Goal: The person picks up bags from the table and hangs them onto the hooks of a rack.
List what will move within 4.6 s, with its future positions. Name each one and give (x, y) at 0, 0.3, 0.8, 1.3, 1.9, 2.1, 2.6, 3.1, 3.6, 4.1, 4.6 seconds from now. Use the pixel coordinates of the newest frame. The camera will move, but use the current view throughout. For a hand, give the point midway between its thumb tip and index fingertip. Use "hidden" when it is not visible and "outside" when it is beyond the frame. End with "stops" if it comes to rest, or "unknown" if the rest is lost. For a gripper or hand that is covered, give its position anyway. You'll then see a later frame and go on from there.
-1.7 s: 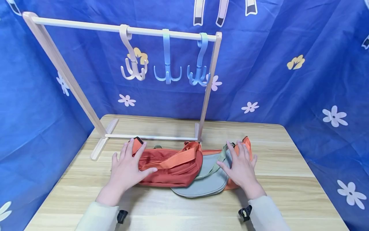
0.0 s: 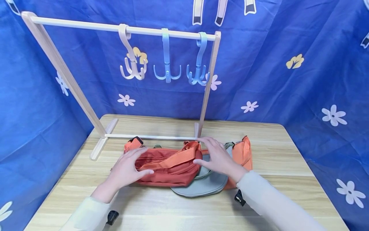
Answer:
dark red waist bag with orange strap: (165, 167) (165, 167) (165, 167) (165, 167) (162, 170) (161, 170) (162, 170) (161, 171) (159, 171) (156, 174) (148, 177)
left hand: (141, 160) (141, 161) (140, 164) (140, 167) (137, 168) (137, 168) (136, 163) (133, 153) (129, 143) (125, 132) (119, 119)
right hand: (185, 150) (176, 152) (164, 155) (154, 159) (152, 164) (151, 164) (152, 161) (151, 152) (149, 141) (146, 131) (141, 120)

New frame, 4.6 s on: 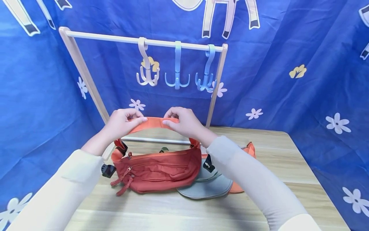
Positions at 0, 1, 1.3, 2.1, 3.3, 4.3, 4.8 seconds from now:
dark red waist bag with orange strap: (160, 172) (151, 156) (149, 149) (144, 142) (143, 145) (146, 144) (149, 144)
left hand: (134, 120) (122, 93) (120, 82) (116, 62) (120, 71) (115, 82) (115, 90)
right hand: (154, 121) (142, 98) (139, 88) (134, 72) (134, 82) (137, 91) (144, 102)

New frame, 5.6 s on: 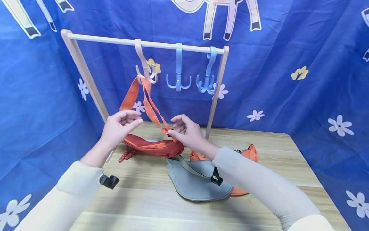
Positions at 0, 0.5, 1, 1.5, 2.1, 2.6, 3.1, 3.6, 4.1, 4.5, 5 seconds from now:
gray crescent bag with green strap: (199, 182) (199, 182) (199, 182) (199, 182) (199, 182) (199, 182) (199, 182) (204, 179) (203, 181) (204, 184) (203, 195)
left hand: (131, 117) (149, 138) (168, 155) (180, 166) (189, 169) (191, 170) (191, 169) (188, 170) (190, 175) (193, 179) (192, 176)
right hand: (160, 126) (173, 139) (186, 148) (196, 158) (202, 167) (204, 172) (203, 173) (204, 175) (207, 175) (209, 176) (210, 171)

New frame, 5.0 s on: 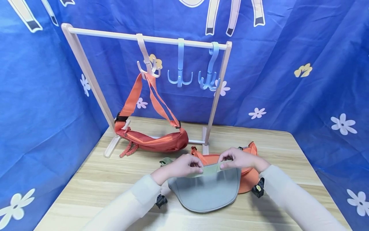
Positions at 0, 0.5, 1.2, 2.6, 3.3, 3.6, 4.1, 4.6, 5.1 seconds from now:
gray crescent bag with green strap: (205, 191) (206, 206) (201, 206) (176, 157) stops
left hand: (193, 173) (188, 161) (179, 141) (156, 85) (158, 72) (159, 73) (158, 80) (158, 85) (151, 89)
right hand: (211, 168) (208, 160) (200, 142) (175, 90) (175, 75) (175, 77) (173, 84) (173, 88) (178, 94)

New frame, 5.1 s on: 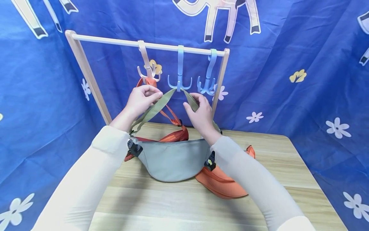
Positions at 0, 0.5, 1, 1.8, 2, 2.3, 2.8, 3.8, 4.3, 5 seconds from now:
orange crescent bag: (223, 180) (223, 180) (223, 180) (223, 180) (223, 180) (223, 180) (223, 180) (223, 180) (238, 177) (237, 178)
left hand: (151, 93) (139, 96) (138, 111) (166, 144) (173, 151) (185, 163) (203, 174) (215, 174) (211, 175) (215, 177)
right hand: (178, 98) (189, 105) (199, 116) (214, 141) (217, 147) (222, 155) (229, 163) (229, 169) (229, 174) (234, 173)

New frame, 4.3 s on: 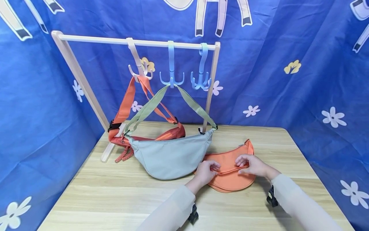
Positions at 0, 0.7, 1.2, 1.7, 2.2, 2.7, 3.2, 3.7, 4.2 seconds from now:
orange crescent bag: (228, 171) (229, 172) (232, 175) (236, 180) (242, 189) (241, 201) (239, 202) (230, 195) (211, 191)
left hand: (209, 171) (213, 172) (220, 174) (225, 179) (231, 176) (231, 168) (219, 154) (205, 139) (197, 129)
right hand: (227, 169) (232, 168) (235, 167) (239, 162) (242, 158) (245, 150) (240, 142) (229, 137) (213, 129)

